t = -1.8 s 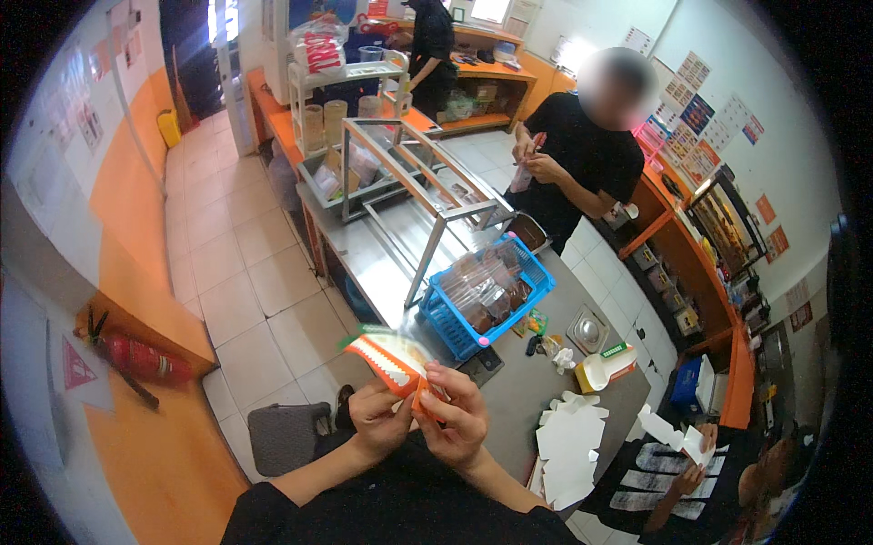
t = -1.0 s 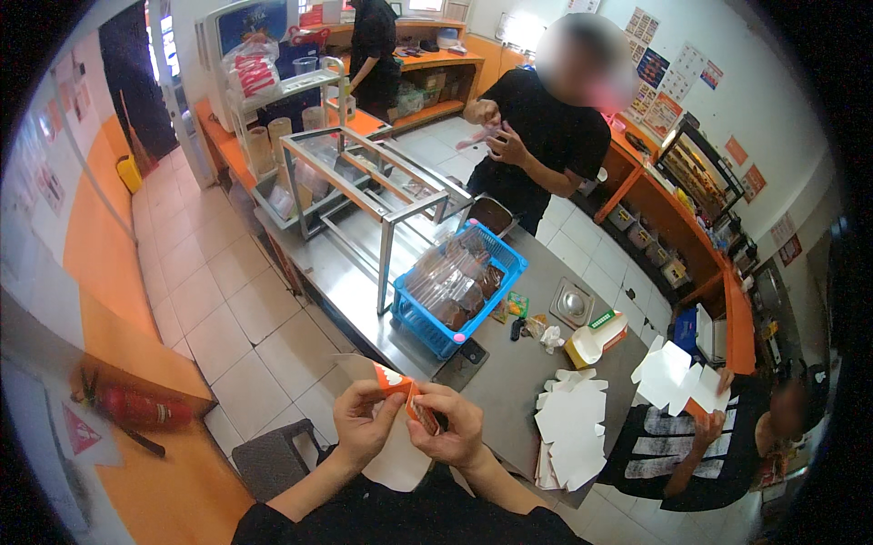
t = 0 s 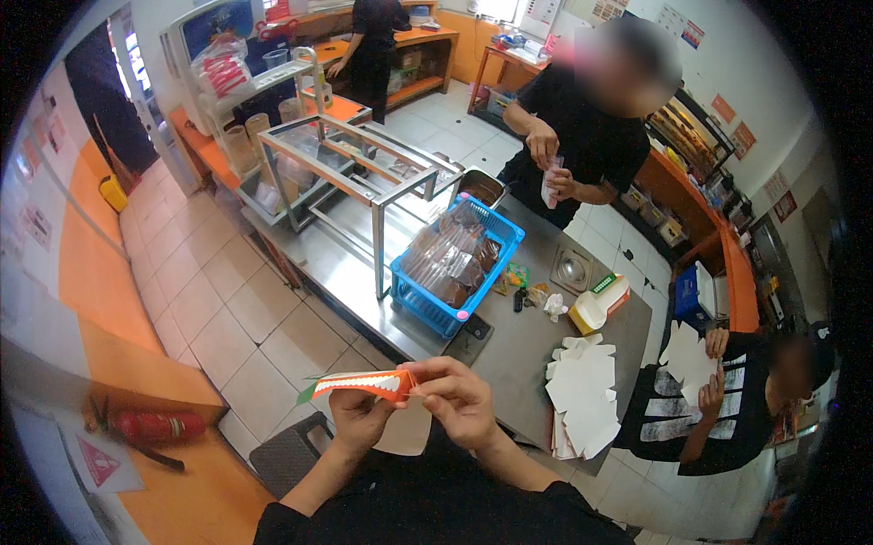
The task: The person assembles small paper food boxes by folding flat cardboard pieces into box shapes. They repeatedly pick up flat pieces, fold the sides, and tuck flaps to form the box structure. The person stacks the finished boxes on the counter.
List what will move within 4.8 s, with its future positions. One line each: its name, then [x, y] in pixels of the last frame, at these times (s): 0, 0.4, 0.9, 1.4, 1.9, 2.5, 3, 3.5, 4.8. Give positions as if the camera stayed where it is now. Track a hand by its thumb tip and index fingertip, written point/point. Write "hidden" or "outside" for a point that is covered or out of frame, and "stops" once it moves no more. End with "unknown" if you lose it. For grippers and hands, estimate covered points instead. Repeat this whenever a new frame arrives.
orange, yellow and green paper food box: [379, 395] [371, 389] [420, 384] [420, 405] [396, 336] [396, 301] [375, 336] [393, 367] [331, 359]
left hand: [405, 401]/[395, 385] [399, 396]/[391, 378] [398, 385]/[389, 357] [373, 380]/[378, 369] [326, 351]/[333, 346] [371, 364]/[369, 360] [402, 390]/[398, 381] [364, 374]/[378, 366] [392, 399]/[389, 377]
right hand: [416, 405]/[413, 392] [408, 406]/[406, 396] [434, 370]/[428, 351] [423, 392]/[413, 375] [403, 418]/[400, 395] [413, 395]/[434, 350] [446, 369]/[445, 340] [415, 416]/[395, 409] [405, 393]/[406, 381]

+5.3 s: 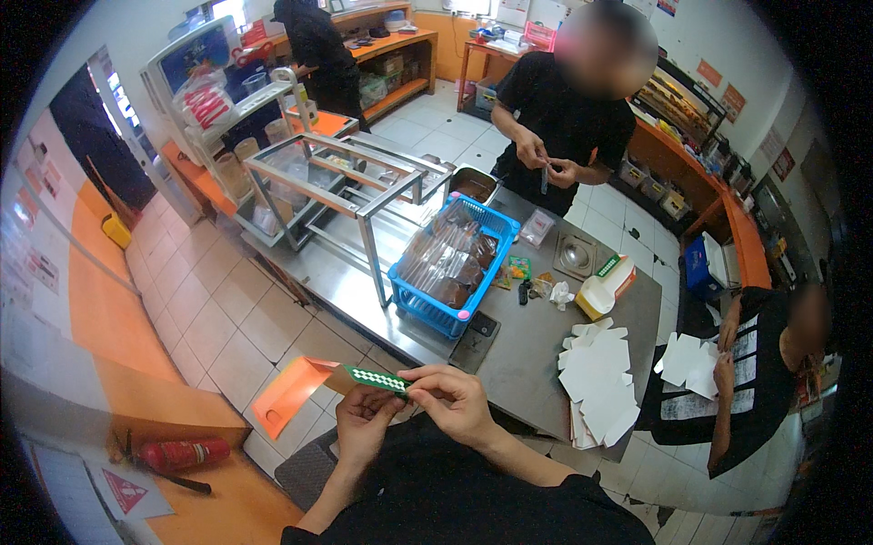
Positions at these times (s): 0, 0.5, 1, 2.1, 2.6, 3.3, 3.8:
orange, yellow and green paper food box: [333, 381] [331, 356] [319, 362] [392, 410] [380, 417] [392, 390] [421, 362]
left hand: [396, 402]/[386, 387] [388, 400]/[385, 385] [381, 400]/[371, 379] [377, 398]/[375, 389] [373, 394]/[372, 388] [370, 379]/[371, 375] [367, 380]/[372, 366]
right hand: [412, 395]/[408, 389] [402, 404]/[403, 397] [392, 400]/[394, 394] [409, 402]/[414, 395] [408, 398]/[410, 389] [421, 353]/[412, 355] [465, 324]/[443, 327]

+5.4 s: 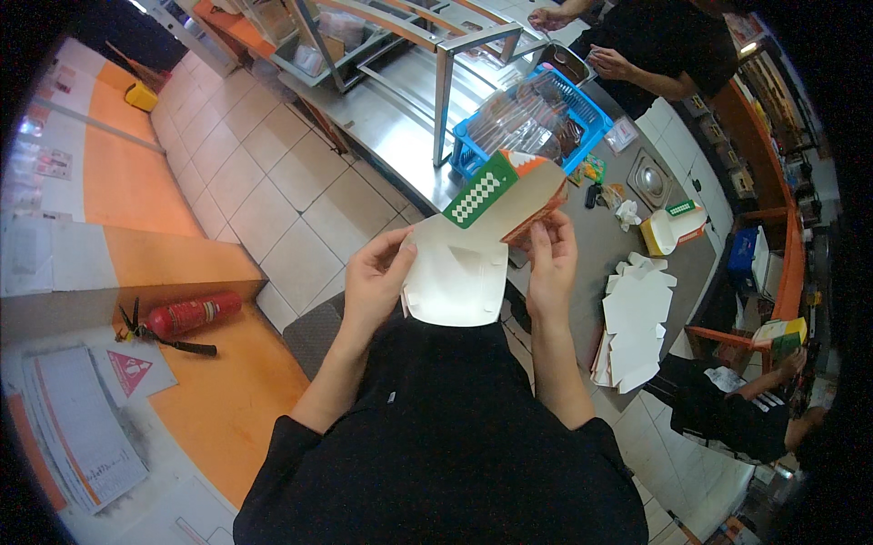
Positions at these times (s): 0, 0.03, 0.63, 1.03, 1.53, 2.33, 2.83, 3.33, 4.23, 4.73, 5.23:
orange, yellow and green paper food box: [472, 243] [472, 242] [458, 235] [458, 290] [459, 263] [444, 235] [412, 233] [414, 246] [444, 225] [456, 196] [443, 195]
left hand: [414, 247]/[416, 231] [413, 245]/[415, 229] [439, 256]/[442, 222] [450, 264]/[457, 234] [438, 260]/[432, 241] [455, 272]/[445, 254] [450, 264]/[436, 234] [446, 275]/[433, 247] [417, 269]/[403, 234] [448, 271]/[448, 261] [434, 278]/[444, 263]
right hand: [540, 223]/[538, 213] [538, 224]/[539, 216] [476, 261]/[466, 240] [477, 260]/[451, 251] [490, 253]/[474, 238] [449, 272]/[464, 243] [468, 252]/[467, 240] [453, 265]/[454, 259] [465, 254]/[484, 222] [571, 233]/[595, 215] [653, 231]/[651, 234]

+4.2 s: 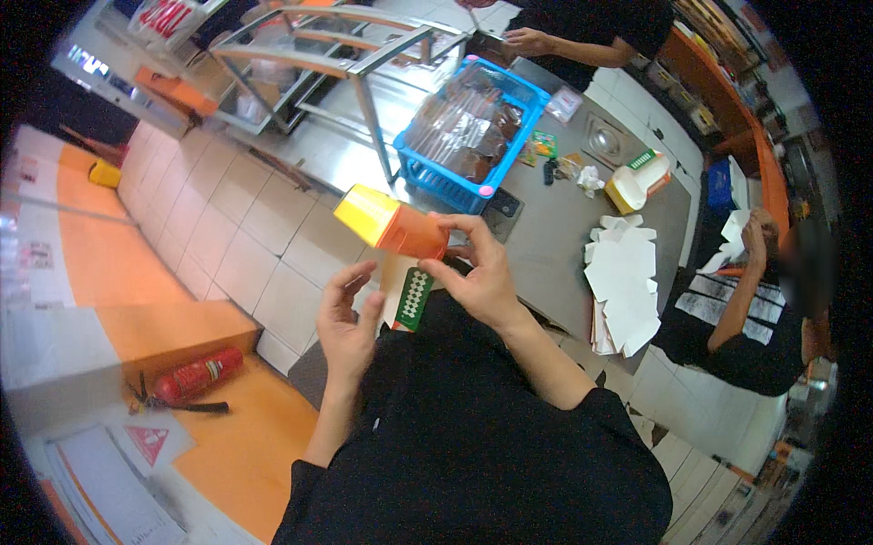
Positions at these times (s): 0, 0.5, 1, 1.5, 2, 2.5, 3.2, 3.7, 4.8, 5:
orange, yellow and green paper food box: [398, 243] [406, 212] [396, 214] [427, 230] [408, 238] [443, 252] [466, 231] [494, 299] [429, 266] [434, 259]
stack of folded paper food boxes: [636, 181] [636, 181] [635, 180] [468, 199] [453, 203] [494, 239] [510, 260] [509, 322] [436, 317] [440, 309]
left hand: [382, 291]/[363, 261] [415, 286]/[413, 276] [406, 296]/[412, 279] [434, 293]/[443, 274] [431, 297]/[441, 265] [479, 320]/[413, 223] [451, 300]/[420, 227] [443, 337]/[443, 255] [363, 331]/[386, 259] [423, 326]/[392, 272]
right hand: [426, 265]/[436, 230] [533, 218]/[553, 194] [621, 193]/[620, 197] [486, 278]/[483, 264] [483, 261]/[487, 248] [495, 250]/[492, 234] [497, 270]/[501, 241] [469, 264]/[472, 227] [475, 261]/[452, 255] [478, 259]/[453, 260]

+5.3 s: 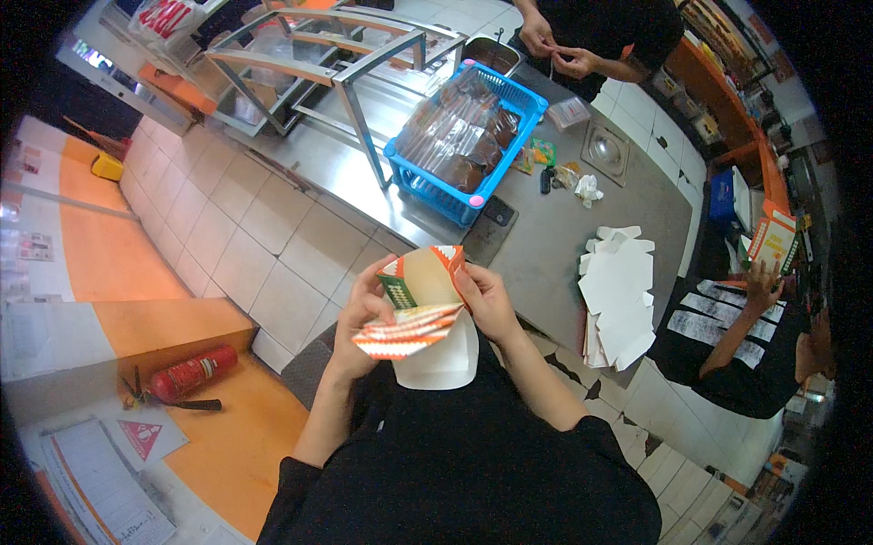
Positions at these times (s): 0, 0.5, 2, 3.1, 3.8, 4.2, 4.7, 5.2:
stack of folded paper food boxes: [423, 335] [429, 339] [431, 329] [535, 236] stops
left hand: [409, 336]/[393, 317] [421, 338]/[406, 323] [399, 306]/[384, 271] [407, 292]/[369, 252] [421, 300]/[398, 257] [412, 302]/[393, 262] [427, 299]/[414, 262] [426, 297]/[416, 265]
right hand: [455, 273]/[437, 272] [462, 266]/[451, 279] [452, 300]/[460, 258] [578, 288]/[597, 273] [581, 281]/[590, 274] [612, 332]/[638, 319] [603, 332]/[620, 319] [608, 334]/[624, 318]

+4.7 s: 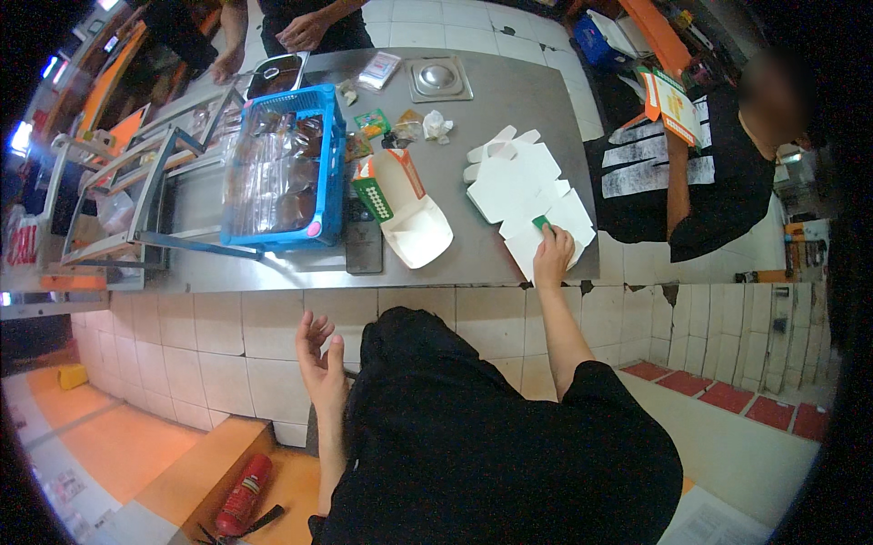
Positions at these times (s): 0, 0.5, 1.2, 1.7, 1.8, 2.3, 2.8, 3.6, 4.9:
flat printed cardboard box blank: [529, 202] [528, 199] [525, 203] [419, 109] [296, 275] [259, 352] [265, 406] [305, 335] [262, 404]
left hand: [336, 337]/[307, 312] [334, 337]/[310, 314] [331, 339]/[311, 317] [358, 339]/[338, 305] [356, 358]/[329, 316] [307, 351]/[299, 338] [309, 367]/[295, 353] [370, 375]/[344, 348] [315, 368]/[308, 356]
right hand: [542, 241]/[550, 220] [548, 240]/[553, 216] [563, 211]/[568, 212] [479, 243]/[465, 220] [393, 325]/[368, 313] [349, 331]/[347, 325] [328, 359]/[319, 351] [351, 314]/[339, 304] [321, 366]/[312, 362]

